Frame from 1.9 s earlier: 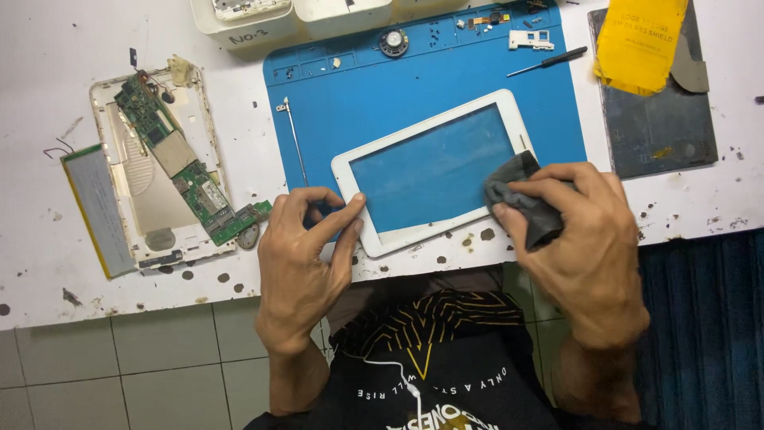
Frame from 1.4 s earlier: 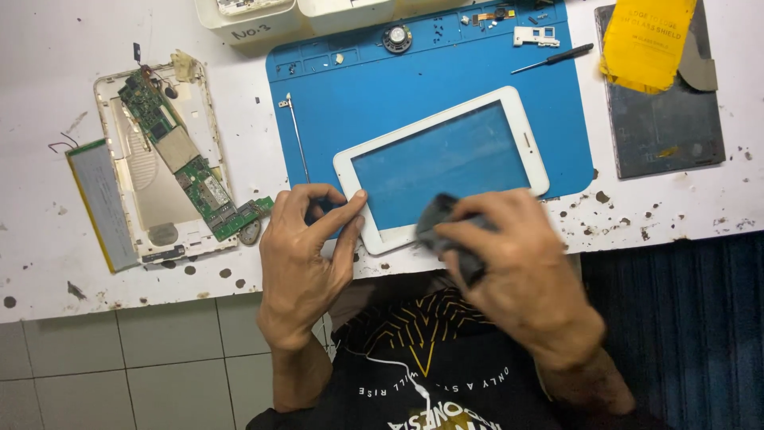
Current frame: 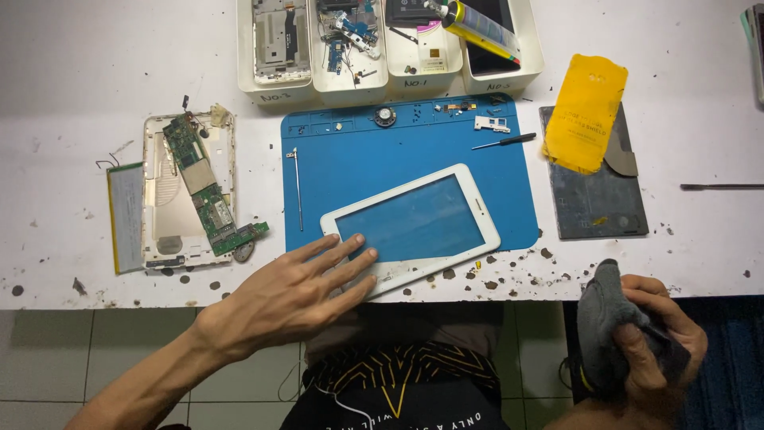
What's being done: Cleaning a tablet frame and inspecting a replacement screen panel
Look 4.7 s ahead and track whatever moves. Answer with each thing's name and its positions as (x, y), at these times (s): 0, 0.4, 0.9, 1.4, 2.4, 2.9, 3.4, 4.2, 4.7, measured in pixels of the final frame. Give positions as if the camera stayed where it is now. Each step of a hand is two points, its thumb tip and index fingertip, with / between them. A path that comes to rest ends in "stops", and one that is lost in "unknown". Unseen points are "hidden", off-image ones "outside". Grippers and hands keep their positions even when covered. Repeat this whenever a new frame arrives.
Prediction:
white tablet frame with clear glass: (411, 231) (427, 199) (394, 201) (405, 200) (402, 202) stops
dark gray cleaning cloth: (618, 328) (630, 323) (568, 253) (394, 220) (361, 233) (350, 202) (358, 241) (353, 200) (366, 239)
left hand: (346, 296)/(372, 279) (342, 264)/(346, 244) (324, 173)/(334, 160) (354, 255)/(356, 160) (344, 263)/(346, 155) (343, 269)/(339, 145) stops
right hand: (620, 325)/(622, 293) (648, 323)/(649, 285) (548, 251)/(550, 213) (395, 240)/(381, 221) (383, 253)/(339, 237) (360, 217)/(334, 201) (383, 254)/(341, 243) (358, 197)/(339, 187) (402, 256)/(352, 235)

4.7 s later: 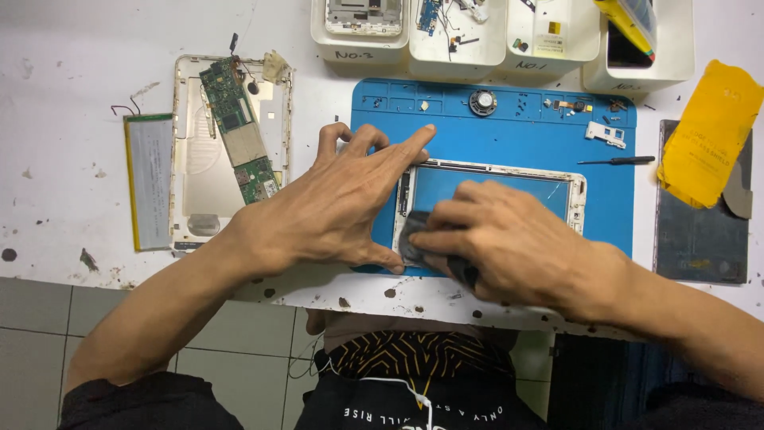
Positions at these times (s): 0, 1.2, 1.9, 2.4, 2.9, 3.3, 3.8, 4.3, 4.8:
white tablet frame with clear glass: (489, 217) (500, 205) (498, 213) (498, 216) (490, 226) (486, 227) (491, 227) stops
dark gray cleaning cloth: (430, 244) (471, 221) (467, 249) (444, 228) (481, 227) (454, 204) (472, 258) (515, 216) (544, 237)
left hand: (403, 278)/(430, 129) (404, 278)/(436, 142) (417, 281)/(440, 166) (428, 286)/(442, 171) (414, 282)/(441, 174) (413, 282)/(440, 176) (413, 282)/(443, 172) stops
right hand: (469, 269)/(414, 237) (469, 242)/(445, 217) (469, 268)/(446, 234) (470, 251)/(431, 219) (517, 255)/(454, 221) (486, 220)/(446, 202) (510, 275)/(447, 246) (536, 242)/(491, 200) (547, 272)/(526, 227)

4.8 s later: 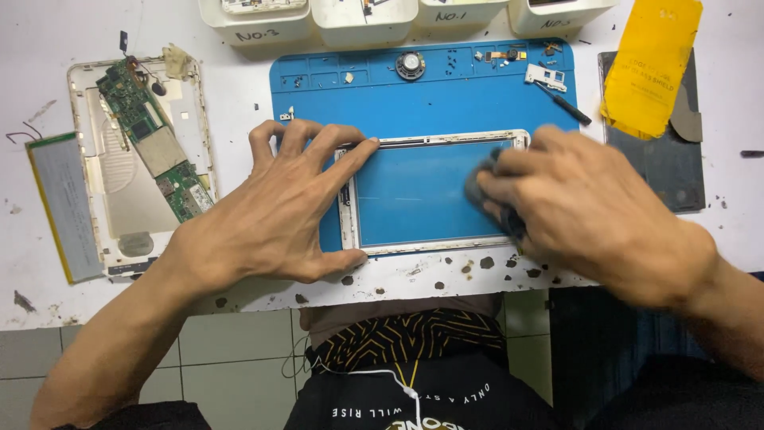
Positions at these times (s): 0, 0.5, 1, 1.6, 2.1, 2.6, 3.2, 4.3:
dark gray cleaning cloth: (494, 193) (512, 173) (520, 197) (484, 179) (439, 202) (481, 207) (438, 219) (486, 183)
right hand: (502, 229)/(476, 187) (528, 204)/(512, 150) (552, 228)/(517, 189) (476, 192)/(475, 151) (448, 232)/(424, 190) (463, 214)/(458, 187) (451, 238)/(416, 201) (459, 178)/(468, 153)

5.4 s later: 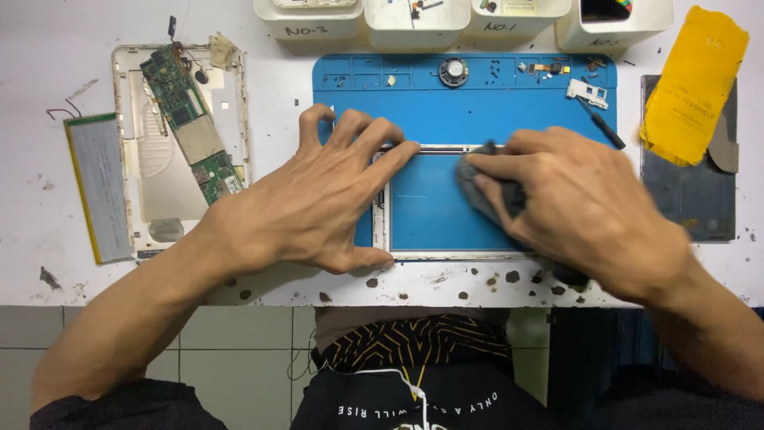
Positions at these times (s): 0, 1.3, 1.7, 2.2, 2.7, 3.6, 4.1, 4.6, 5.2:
dark gray cleaning cloth: (492, 193) (443, 190) (421, 187) (445, 172) (419, 176) (422, 187) (444, 192) (422, 194) (539, 218)
left hand: (392, 270)/(407, 150) (393, 270)/(409, 110) (393, 268)/(407, 116) (393, 271)/(404, 119) (393, 269)/(402, 115) (395, 270)/(403, 107) (395, 269)/(402, 109) (395, 271)/(404, 109) (392, 269)/(407, 127)
right hand: (471, 186)/(466, 162) (424, 183)/(431, 168) (410, 196)/(408, 163) (432, 175)/(441, 160) (434, 189)/(399, 156) (448, 201)/(391, 156) (469, 203)/(418, 155) (416, 196)/(400, 174) (518, 185)/(508, 157)

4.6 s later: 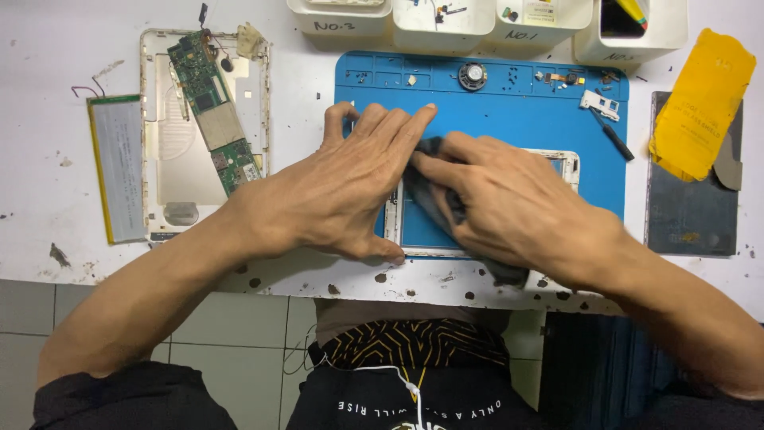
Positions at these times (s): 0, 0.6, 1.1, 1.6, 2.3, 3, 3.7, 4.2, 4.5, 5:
dark gray cleaning cloth: (439, 193) (553, 223) (576, 257) (552, 254) (518, 259) (497, 269) (509, 272) (498, 270) (493, 264) (521, 268)
left hand: (407, 268)/(429, 109) (405, 266)/(430, 126) (407, 265)/(427, 135) (404, 267)/(429, 139) (405, 265)/(429, 140) (404, 267)/(429, 144) stops
right hand: (435, 194)/(418, 172) (535, 189)/(525, 162) (578, 268)/(545, 242) (572, 286)/(515, 243) (538, 285)/(484, 247) (508, 280)/(478, 258) (519, 293)/(487, 249) (510, 288)/(482, 251) (496, 282)/(472, 250) (530, 289)/(503, 251)

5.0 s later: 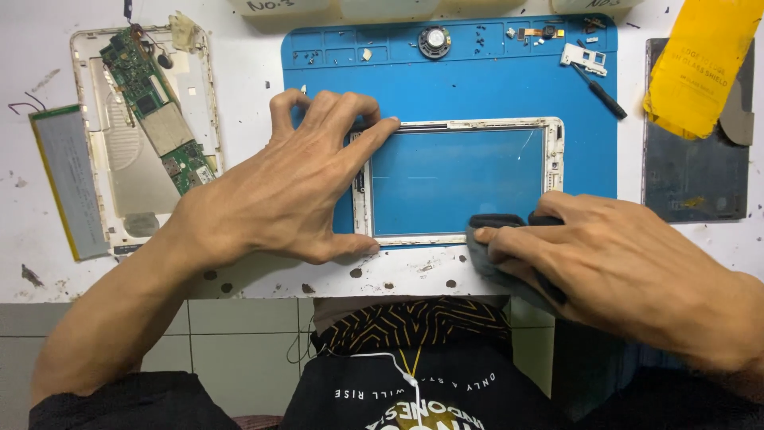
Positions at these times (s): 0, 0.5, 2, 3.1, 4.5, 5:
dark gray cleaning cloth: (501, 251) (472, 250) (462, 255) (488, 257) (542, 249) (548, 220)
right hand: (511, 274)/(482, 234) (490, 266)/(454, 238) (456, 265)/(435, 239) (484, 272)/(466, 235) (531, 220)/(548, 218) (541, 158)/(556, 159)

